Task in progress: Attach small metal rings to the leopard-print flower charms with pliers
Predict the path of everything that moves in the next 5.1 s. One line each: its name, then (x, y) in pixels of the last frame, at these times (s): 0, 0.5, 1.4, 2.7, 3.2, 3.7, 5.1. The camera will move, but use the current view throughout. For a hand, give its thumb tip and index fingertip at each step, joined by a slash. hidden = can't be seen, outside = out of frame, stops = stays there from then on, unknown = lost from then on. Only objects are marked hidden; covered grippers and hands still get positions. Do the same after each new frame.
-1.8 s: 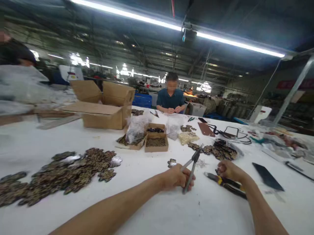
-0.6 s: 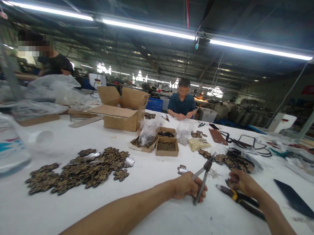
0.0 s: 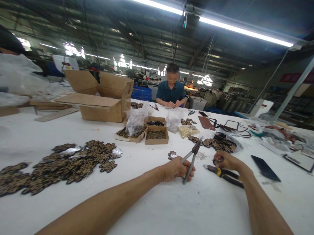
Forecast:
grey-handled round-nose pliers: (192, 155) (193, 154) (196, 157) (200, 158) (197, 156) (197, 152) (194, 160)
leopard-print flower charm: (216, 162) (220, 161) (216, 144) (218, 145) (219, 147) (219, 147) (216, 162)
left hand: (184, 177)/(194, 172) (183, 176)/(194, 171) (186, 179)/(194, 174) (190, 182)/(194, 175) (185, 173)/(187, 162) (183, 168)/(185, 154) (181, 168)/(185, 168)
right hand: (219, 166)/(216, 160) (220, 164)/(220, 158) (214, 140)/(213, 138) (216, 142)/(215, 140) (217, 143)/(217, 142) (216, 143)/(217, 142) (211, 156)/(210, 157)

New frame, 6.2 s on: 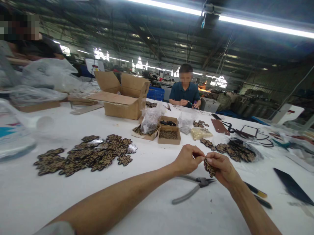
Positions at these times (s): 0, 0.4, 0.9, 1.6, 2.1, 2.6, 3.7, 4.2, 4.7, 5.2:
leopard-print flower charm: (210, 167) (205, 163) (202, 163) (201, 172) (205, 170) (206, 168) (202, 163) (201, 166) stops
small metal ring: hidden hidden hidden hidden hidden hidden hidden (215, 161) (205, 164) (208, 162)
left hand: (204, 158)/(206, 160) (201, 163)/(202, 163) (200, 166)/(196, 165) (200, 167)/(197, 167) (205, 165)/(206, 164) (206, 163)/(205, 163) (202, 158)/(201, 158) (202, 162)/(201, 162) stops
right hand: (209, 160)/(208, 158) (207, 162)/(206, 161) (204, 164)/(204, 152) (204, 171)/(205, 173) (207, 163)/(209, 168) (216, 157)/(216, 160) (225, 162)/(224, 161) (216, 161)/(217, 166) (206, 163)/(206, 166) (209, 161)/(209, 163)

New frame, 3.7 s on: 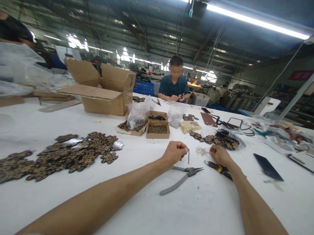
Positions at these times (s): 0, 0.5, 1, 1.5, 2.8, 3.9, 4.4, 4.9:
leopard-print flower charm: (189, 156) (188, 159) (188, 161) (188, 160) (188, 160) (189, 161) (185, 164) (185, 163)
small metal ring: hidden (201, 153) (191, 157) (194, 155) (190, 156) stops
left hand: (189, 151)/(187, 152) (188, 155)/(188, 155) (188, 156)/(189, 157) (189, 154)/(189, 155) (189, 154)/(189, 155) (191, 157)/(193, 151) (189, 158)/(189, 159) (190, 158)/(189, 160)
right hand: (212, 154)/(211, 153) (203, 153)/(203, 157) (192, 156)/(192, 159) (195, 154)/(195, 155) (191, 157)/(191, 160) (193, 155)/(195, 159) stops

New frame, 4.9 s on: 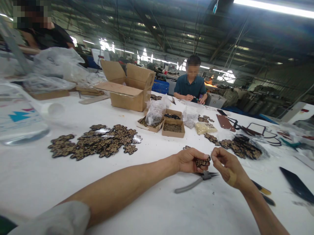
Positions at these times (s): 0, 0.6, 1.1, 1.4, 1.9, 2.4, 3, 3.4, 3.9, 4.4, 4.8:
yellow-and-black pliers: (260, 190) (260, 190) (260, 190) (260, 190) (260, 190) (260, 190) (260, 190) (243, 175) (223, 159) (223, 153) (215, 151)
leopard-print flower charm: (203, 163) (203, 162) (202, 163) (200, 159) (200, 163) (200, 161) (197, 156) (196, 153) (192, 148) (198, 141) (196, 138)
left hand: (209, 158)/(207, 160) (209, 158)/(208, 161) (209, 159)/(206, 161) (207, 156)/(202, 158) (209, 160)/(206, 161) (208, 159)/(205, 160) (203, 153)/(200, 153) (201, 151)/(198, 151) (198, 143)/(194, 144) (205, 136)/(202, 138) (205, 137)/(203, 139)
right hand: (212, 158)/(214, 161) (211, 162)/(214, 162) (212, 159)/(214, 162) (223, 159)/(225, 159) (210, 161)/(209, 162) (212, 158)/(213, 162) (240, 178)/(243, 168) (245, 180)/(245, 178) (217, 154)/(212, 154) (214, 155)/(211, 149) (209, 156)/(209, 145)

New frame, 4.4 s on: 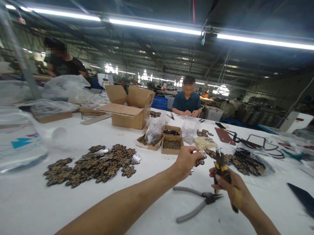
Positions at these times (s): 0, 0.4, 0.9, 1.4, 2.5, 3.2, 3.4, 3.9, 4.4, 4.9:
yellow-and-black pliers: (223, 174) (216, 171) (216, 173) (218, 173) (230, 178) (232, 172) (228, 170) (218, 175) (219, 176) (221, 176)
leopard-print flower charm: (199, 160) (198, 157) (198, 158) (199, 159) (211, 176) (207, 171) (205, 165) (205, 163) (206, 165) (205, 166)
left hand: (206, 154)/(203, 156) (206, 156)/(205, 158) (206, 159)/(205, 161) (207, 160)/(207, 162) (215, 179)/(218, 181) (211, 174)/(213, 174) (210, 169)/(211, 168) (208, 167)/(210, 166) (210, 169)/(211, 167) (210, 168)/(212, 169)
right hand: (217, 174)/(214, 167) (212, 176)/(212, 163) (215, 176)/(214, 161) (219, 176)/(218, 159) (219, 174)/(220, 172) (224, 170)/(224, 167) (222, 171)/(223, 163) (219, 175)/(218, 162) (222, 177)/(219, 162) (225, 178)/(222, 164)

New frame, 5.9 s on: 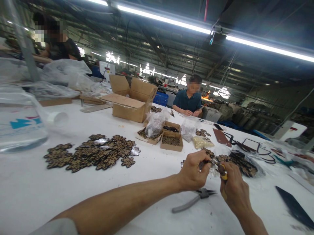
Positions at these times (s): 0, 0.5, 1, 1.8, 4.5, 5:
yellow-and-black pliers: (223, 172) (225, 174) (226, 175) (225, 175) hidden (241, 183)
leopard-print flower charm: (203, 164) (205, 167) (206, 168) (209, 168) hidden hidden
left hand: (211, 166)/(212, 166) (212, 168)/(214, 169) (214, 170)/(216, 170) (214, 171)/(216, 171) unknown

